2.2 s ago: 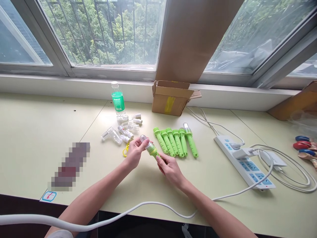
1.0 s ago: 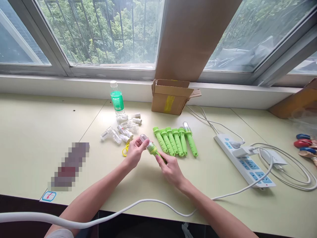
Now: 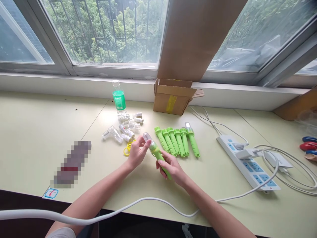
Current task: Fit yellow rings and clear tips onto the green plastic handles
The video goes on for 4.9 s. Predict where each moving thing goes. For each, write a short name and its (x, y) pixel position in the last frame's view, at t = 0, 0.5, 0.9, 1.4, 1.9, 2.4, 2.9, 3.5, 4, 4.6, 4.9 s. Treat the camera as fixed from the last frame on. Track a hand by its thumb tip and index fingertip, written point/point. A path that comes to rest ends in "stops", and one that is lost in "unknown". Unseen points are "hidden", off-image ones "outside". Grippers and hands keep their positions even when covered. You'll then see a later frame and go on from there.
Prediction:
green handle with clear tip: (157, 154) (187, 134) (203, 132) (200, 139) (199, 139) (199, 139) (202, 140) (203, 140) (203, 140) (204, 143) (204, 143)
left hand: (151, 141)/(151, 141) (154, 149)/(154, 146) (154, 154)/(154, 150) (154, 154)/(152, 150) (154, 154)/(153, 149) (154, 154)/(154, 149) (154, 154)/(154, 150) (154, 155)/(156, 152) (148, 153)/(159, 154) (150, 152)/(155, 151) (148, 152)/(156, 151)
right hand: (159, 160)/(153, 153) (184, 142)/(191, 131) (201, 140)/(209, 130) (202, 144)/(205, 138) (200, 143)/(203, 139) (200, 142)/(205, 138) (199, 142)/(203, 143) (200, 142)/(205, 142) (200, 142)/(206, 141) (192, 139)/(191, 134) (167, 149)/(165, 141)

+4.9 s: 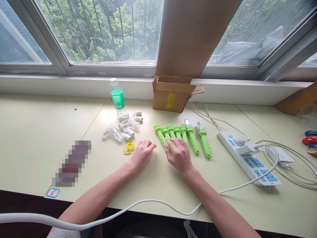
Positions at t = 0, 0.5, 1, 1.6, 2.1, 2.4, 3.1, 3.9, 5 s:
green plastic handle: (161, 138) (159, 138) (155, 142) (154, 144) (155, 147) (157, 146) (153, 149) (156, 148) (158, 147)
yellow ring: hidden hidden hidden hidden hidden (149, 144) (142, 140) (147, 140) (149, 139)
left hand: (148, 150)/(156, 149) (151, 148)/(157, 147) (150, 145)/(154, 143) (149, 148)/(154, 144) (147, 148)/(155, 145) (144, 144)/(153, 141) (142, 135)/(142, 134) (149, 138)/(147, 138) (152, 143)/(146, 142)
right hand: (167, 147)/(165, 139) (164, 149)/(159, 141) (165, 151)/(161, 141) (160, 153)/(159, 147) (158, 155)/(157, 149) (160, 154)/(160, 151) (157, 157)/(155, 153) (160, 154)/(155, 148) (160, 153)/(155, 147)

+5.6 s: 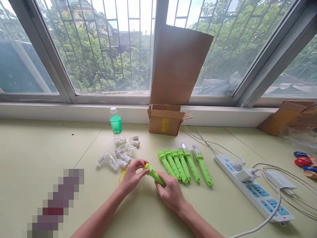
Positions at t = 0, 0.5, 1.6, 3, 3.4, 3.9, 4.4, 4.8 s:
left hand: (149, 170)/(144, 170) (149, 170)/(146, 168) (148, 170)/(146, 169) (151, 175)/(144, 168) stops

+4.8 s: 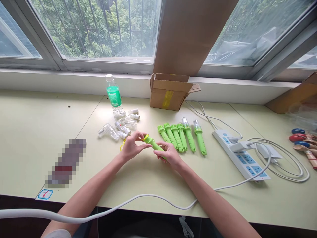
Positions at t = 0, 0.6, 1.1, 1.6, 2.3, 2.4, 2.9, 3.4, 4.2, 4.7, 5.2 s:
right hand: (154, 152)/(152, 148) (155, 151)/(155, 147) (155, 150)/(155, 148) (154, 149)/(153, 151) (156, 147)/(157, 155) (157, 147)/(157, 155) (154, 149)/(154, 147) (156, 146)/(156, 155) (158, 144)/(154, 150) (155, 148)/(151, 146) (156, 146)/(154, 151)

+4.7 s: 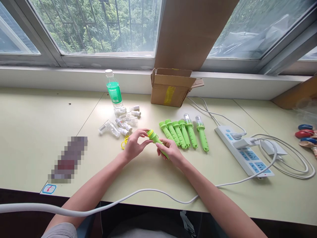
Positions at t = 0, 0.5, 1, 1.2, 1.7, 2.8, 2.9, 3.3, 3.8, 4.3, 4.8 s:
right hand: (156, 144)/(153, 143) (158, 143)/(156, 148) (158, 142)/(154, 147) (158, 142)/(155, 149) (156, 146)/(153, 145) (155, 146)/(155, 144) (156, 146)/(155, 144) (157, 144)/(157, 150) (158, 143)/(155, 149) (158, 142)/(154, 148) (157, 144)/(157, 144)

